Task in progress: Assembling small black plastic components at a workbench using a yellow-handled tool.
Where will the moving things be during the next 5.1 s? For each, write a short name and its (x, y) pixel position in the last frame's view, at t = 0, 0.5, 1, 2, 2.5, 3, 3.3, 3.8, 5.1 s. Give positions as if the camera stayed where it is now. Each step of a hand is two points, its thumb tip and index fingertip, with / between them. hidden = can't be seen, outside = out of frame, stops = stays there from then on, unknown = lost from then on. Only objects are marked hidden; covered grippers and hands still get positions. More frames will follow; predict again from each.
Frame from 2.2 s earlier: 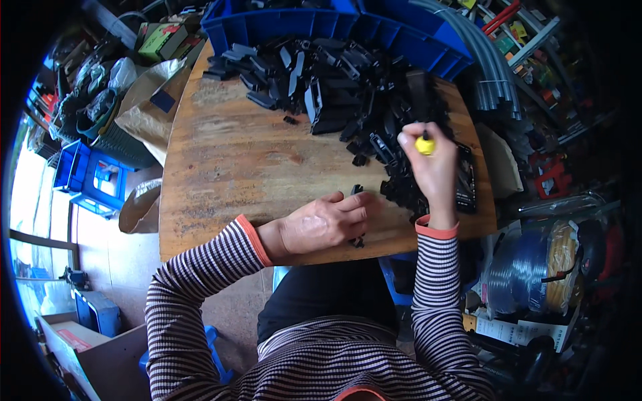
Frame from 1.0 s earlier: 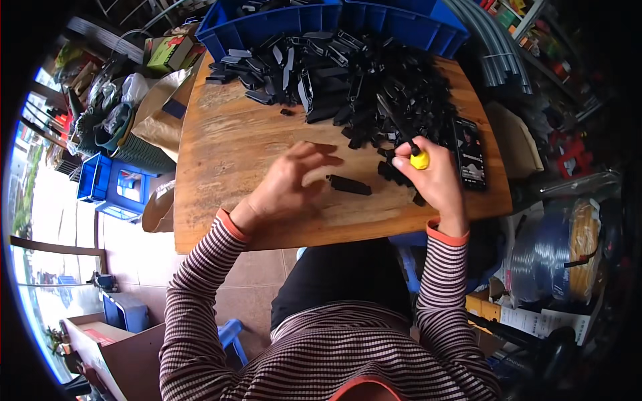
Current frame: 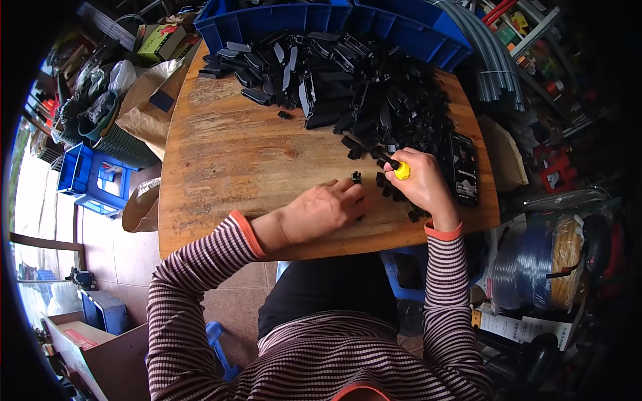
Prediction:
yellow-handled screwdriver: (400, 169) (390, 182) (391, 183) (392, 172) (372, 185) (389, 166) (389, 138) (383, 151) (369, 141)
oblong black plastic housing: (357, 190) (357, 188) (356, 188) (353, 197) (358, 190) (356, 186) (357, 188) (320, 140) (282, 175)
left hand: (341, 214)/(366, 202) (345, 216)/(362, 201) (344, 214)/(360, 198) (344, 201)/(350, 185) (341, 222)/(359, 209) (339, 223)/(359, 207) (340, 221)/(361, 207) (317, 156)/(324, 137) (282, 168)/(290, 151)
right hand: (387, 174)/(390, 164) (373, 187)/(369, 176) (370, 189)/(369, 177) (370, 173)/(375, 166) (369, 183)/(370, 174) (366, 169)/(370, 160) (368, 130)/(374, 135) (378, 149)/(383, 141) (373, 145)/(372, 139)

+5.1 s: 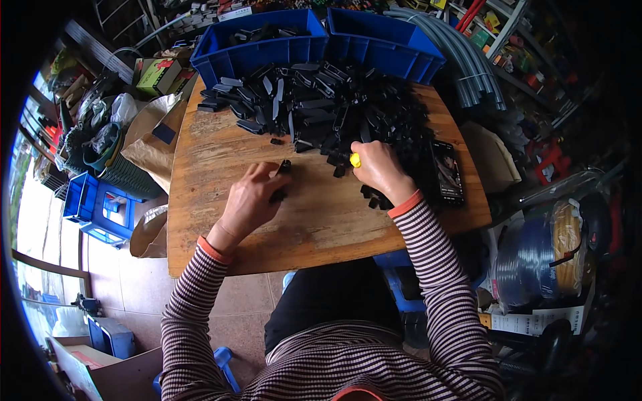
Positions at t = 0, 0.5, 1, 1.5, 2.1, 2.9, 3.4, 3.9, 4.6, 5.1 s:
yellow-handled screwdriver: (355, 159) (369, 169) (364, 183) (358, 190) (386, 140) (367, 191) (386, 178) (386, 192) (348, 193) (369, 149)
oblong black plastic housing: (277, 195) (339, 219) (343, 228) (347, 230) (346, 229) hidden hidden hidden hidden hidden
oblong black plastic housing: (283, 170) (345, 191) (344, 190) (342, 191) (344, 190) (298, 141) (298, 165) (335, 221) (342, 247) (347, 237)
oblong black plastic housing: hidden hidden hidden hidden hidden hidden (318, 186) (323, 195) (331, 207) (337, 197)
left hand: (277, 189)/(283, 174) (328, 223)/(343, 204) (332, 223)/(350, 206) (337, 225)/(352, 208) (334, 225)/(352, 208) (298, 143)/(301, 128) (304, 178)/(311, 166) (324, 219)/(341, 206) (328, 244)/(340, 227) (333, 232)/(349, 217)
right hand: (359, 162)/(357, 157) (364, 169)/(363, 161) (355, 181)/(355, 174) (355, 185)/(350, 178) (348, 141)/(354, 141) (362, 196)/(366, 186) (373, 178)/(378, 171) (366, 192)/(369, 181) (337, 190)/(336, 182) (343, 158)/(350, 155)

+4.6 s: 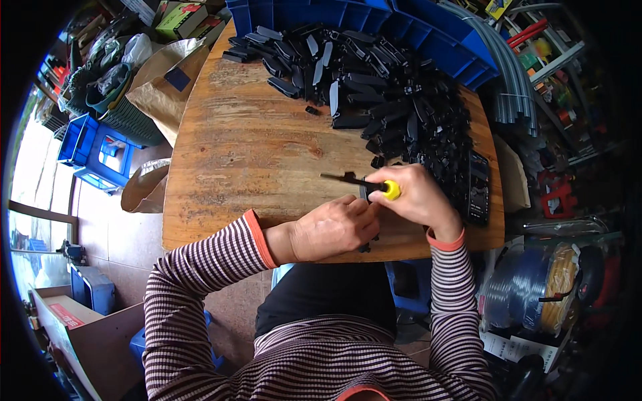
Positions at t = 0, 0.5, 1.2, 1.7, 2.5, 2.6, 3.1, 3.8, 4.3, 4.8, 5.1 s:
yellow-handled screwdriver: (388, 188) (421, 146) (413, 201) (398, 234) (391, 205) (398, 205) (419, 194) (391, 191) (417, 144) (417, 208) (408, 205)
oblong black plastic housing: (363, 197) (372, 188) (274, 41) hidden hidden hidden hidden hidden hidden hidden hidden
oblong black plastic housing: hidden hidden hidden hidden (341, 127) (356, 166) (369, 183) (370, 188) (372, 190) (361, 150) (325, 106)
left hand: (352, 237)/(369, 223) (359, 225)/(380, 214) (269, 15)/(279, 20) (347, 116)/(353, 108) (333, 125)/(342, 117) (342, 152)/(352, 147) (364, 218)/(381, 208) (357, 233)/(369, 219) (355, 230)/(375, 216) (350, 161)/(362, 144) (328, 109)/(325, 91)
right hand: (376, 182)/(377, 174) (390, 148)/(398, 147) (414, 197)/(416, 188) (398, 231)/(401, 223) (387, 203)/(395, 197) (390, 203)/(397, 199) (404, 187)/(411, 181) (382, 189)/(382, 183) (388, 137)/(393, 140) (405, 207)/(412, 198) (400, 206)/(409, 198)

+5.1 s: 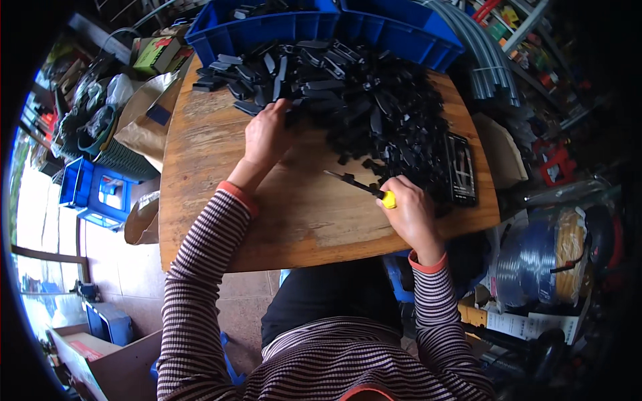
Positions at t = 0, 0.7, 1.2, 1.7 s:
yellow-handled screwdriver: (387, 198) (390, 189) (401, 190) (389, 184)
oblong black plastic housing: (292, 117) (286, 155) (327, 206) (349, 233)
oblong black plastic housing: hidden (302, 145) (346, 200) (345, 194)
left hand: (295, 120)/(290, 103) (281, 155)/(291, 139) (320, 202)/(340, 187) (339, 222)/(362, 203)
right hand: (380, 200)/(386, 191) (379, 193)/(388, 183) (389, 189)/(393, 181) (374, 180)/(376, 173)

